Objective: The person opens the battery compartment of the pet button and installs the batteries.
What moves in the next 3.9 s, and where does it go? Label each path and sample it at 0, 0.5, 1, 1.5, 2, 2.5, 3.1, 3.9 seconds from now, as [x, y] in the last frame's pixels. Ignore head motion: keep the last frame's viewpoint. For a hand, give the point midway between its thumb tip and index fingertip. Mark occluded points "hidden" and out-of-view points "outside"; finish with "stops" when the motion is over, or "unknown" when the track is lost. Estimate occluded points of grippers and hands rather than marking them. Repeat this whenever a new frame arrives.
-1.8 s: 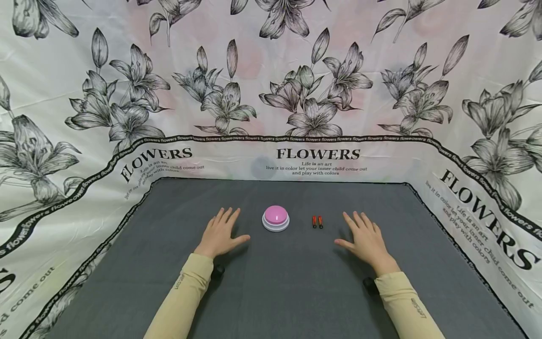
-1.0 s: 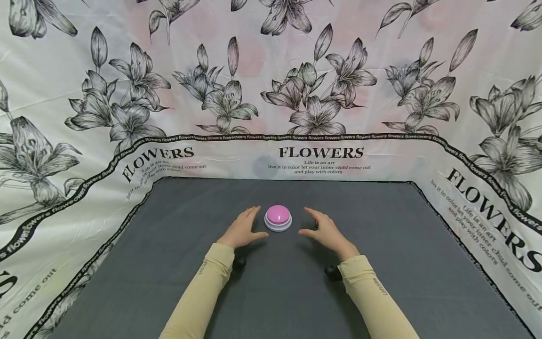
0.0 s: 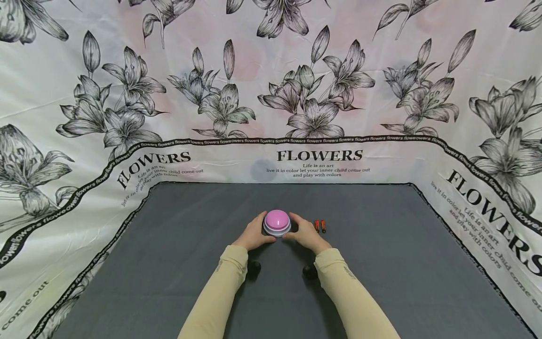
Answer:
left hand: [275, 224] [276, 224] [277, 220] [276, 215] [276, 212] [277, 209] [280, 224] [280, 229]

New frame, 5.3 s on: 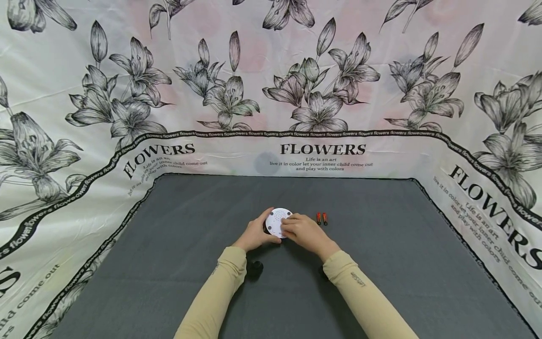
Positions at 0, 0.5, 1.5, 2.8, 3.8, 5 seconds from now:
white battery cover: [280, 230] [280, 230] [280, 229] [280, 228] [278, 229] [330, 222]
right hand: [286, 230] [286, 232] [287, 232] [286, 227] [286, 232] [334, 224]

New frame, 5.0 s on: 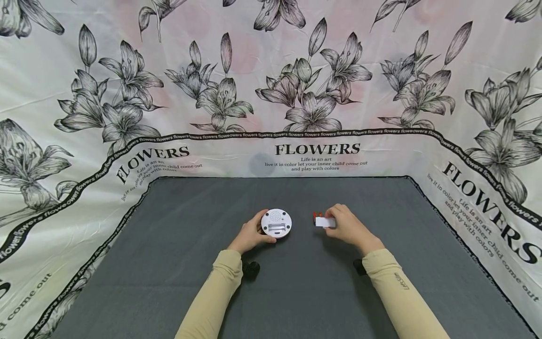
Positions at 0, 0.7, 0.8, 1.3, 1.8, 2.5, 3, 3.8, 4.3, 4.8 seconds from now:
white battery cover: [325, 222] [356, 227] stops
right hand: [330, 224] [360, 227] [362, 228] [361, 229] [356, 222] [330, 217] [325, 221] stops

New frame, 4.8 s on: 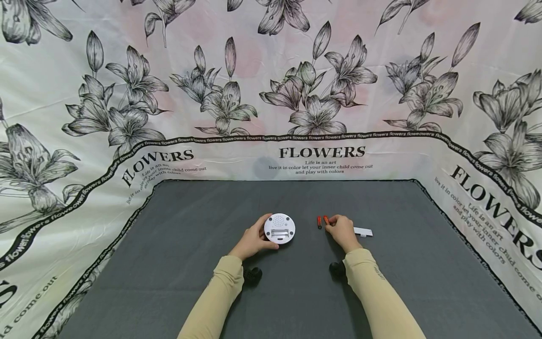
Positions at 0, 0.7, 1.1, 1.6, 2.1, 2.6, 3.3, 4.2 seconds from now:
red and black battery: [327, 221] [322, 215] [306, 219] [294, 226] [285, 231] stops
right hand: [332, 225] [327, 216] [311, 220] [299, 227] [292, 232] [288, 232] [294, 228] [295, 227]

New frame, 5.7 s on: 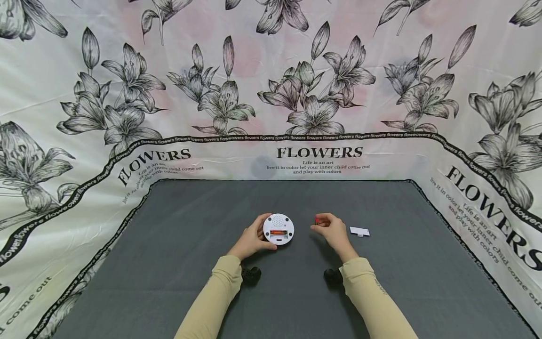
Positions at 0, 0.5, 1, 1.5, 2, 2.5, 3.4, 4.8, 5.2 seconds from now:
red and black battery: [317, 221] [317, 221] [318, 222] [316, 222] [314, 221] [299, 218] [296, 222] [277, 235] [280, 235]
right hand: [317, 221] [321, 225] [320, 225] [321, 224] [320, 223] [304, 220] [299, 216] [278, 235] [282, 233]

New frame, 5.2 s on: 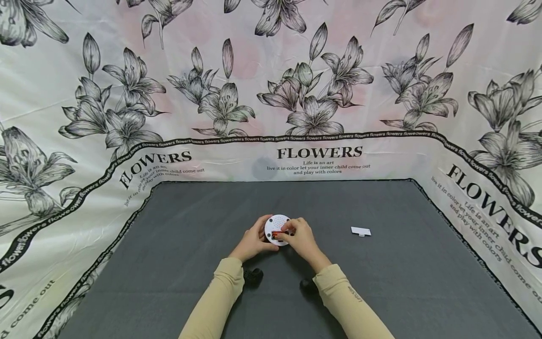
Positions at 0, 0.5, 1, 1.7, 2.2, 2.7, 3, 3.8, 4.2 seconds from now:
right hand: [283, 233] [280, 235] [281, 235] [284, 236] [294, 230] [335, 222] [354, 221] [365, 231] [365, 235]

